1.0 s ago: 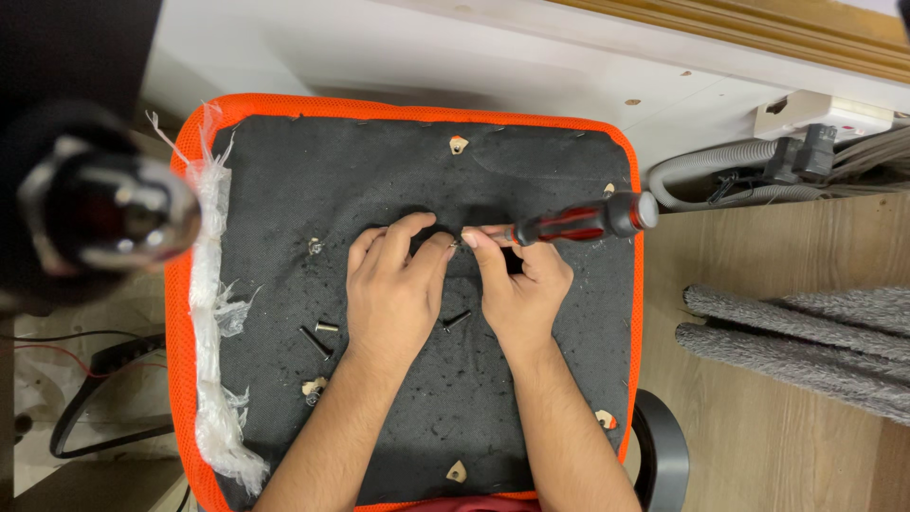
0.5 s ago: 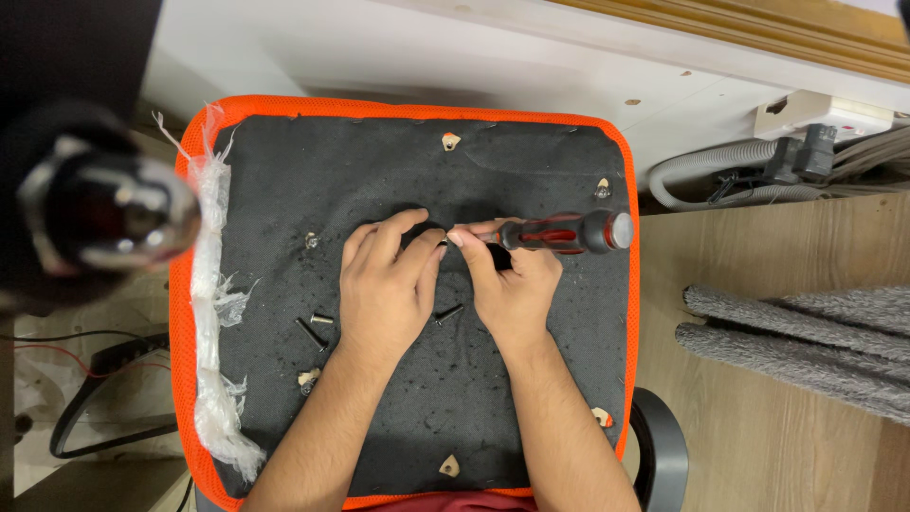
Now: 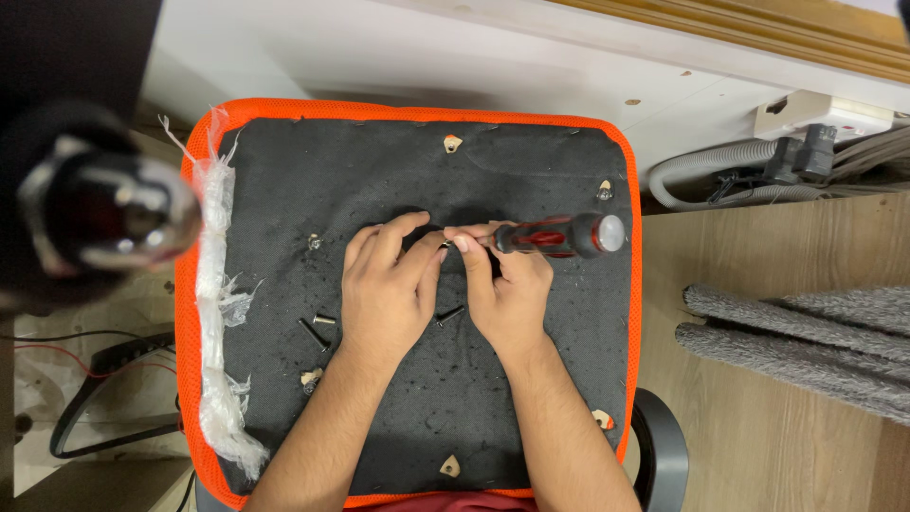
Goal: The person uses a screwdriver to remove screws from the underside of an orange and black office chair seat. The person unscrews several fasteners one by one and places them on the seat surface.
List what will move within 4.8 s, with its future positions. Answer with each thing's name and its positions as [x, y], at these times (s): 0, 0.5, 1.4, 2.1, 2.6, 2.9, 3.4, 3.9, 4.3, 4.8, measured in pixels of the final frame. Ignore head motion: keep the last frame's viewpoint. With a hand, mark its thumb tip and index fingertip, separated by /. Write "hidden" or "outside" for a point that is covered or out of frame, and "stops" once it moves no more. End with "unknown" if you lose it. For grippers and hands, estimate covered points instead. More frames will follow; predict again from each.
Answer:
red and black screwdriver: [549, 238] [570, 229] [513, 274] [535, 243] [506, 278] [477, 251] [462, 251] [468, 258] [477, 219] [461, 229]
left hand: [442, 251]/[440, 234] [443, 255]/[441, 236] [443, 255]/[439, 237] [457, 267]/[451, 246] [469, 254]/[463, 246] [454, 240]/[449, 232] [444, 240]/[442, 232] [440, 236]/[450, 214] stops
right hand: [464, 232]/[457, 230] [474, 235]/[459, 231] [443, 247]/[449, 239] [454, 237]/[454, 227] [444, 249]/[445, 235] [475, 261]/[470, 219] [684, 284]/[550, 175] [682, 264]/[560, 184] [678, 252]/[579, 233] [652, 236]/[605, 259]

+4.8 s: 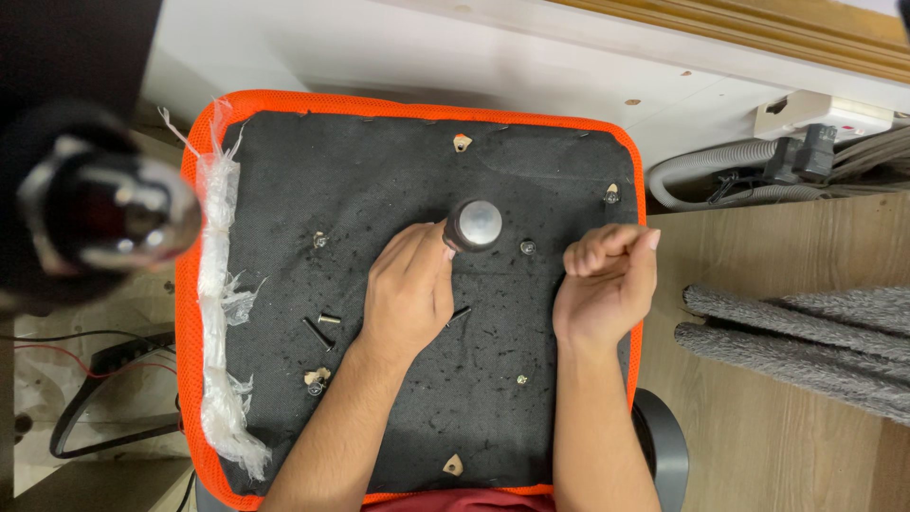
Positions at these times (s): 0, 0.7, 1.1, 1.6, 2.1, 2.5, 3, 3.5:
red and black screwdriver: [469, 229] [462, 236] [480, 236] [494, 237] [496, 246] [497, 254] [510, 262] [493, 239]
right hand: [660, 237]/[613, 259] [512, 259]/[533, 240] [520, 260]/[530, 241] [522, 251]/[544, 245] [524, 249]/[534, 242] [481, 268]/[513, 215] [510, 299]/[527, 208] [478, 260]/[509, 200]

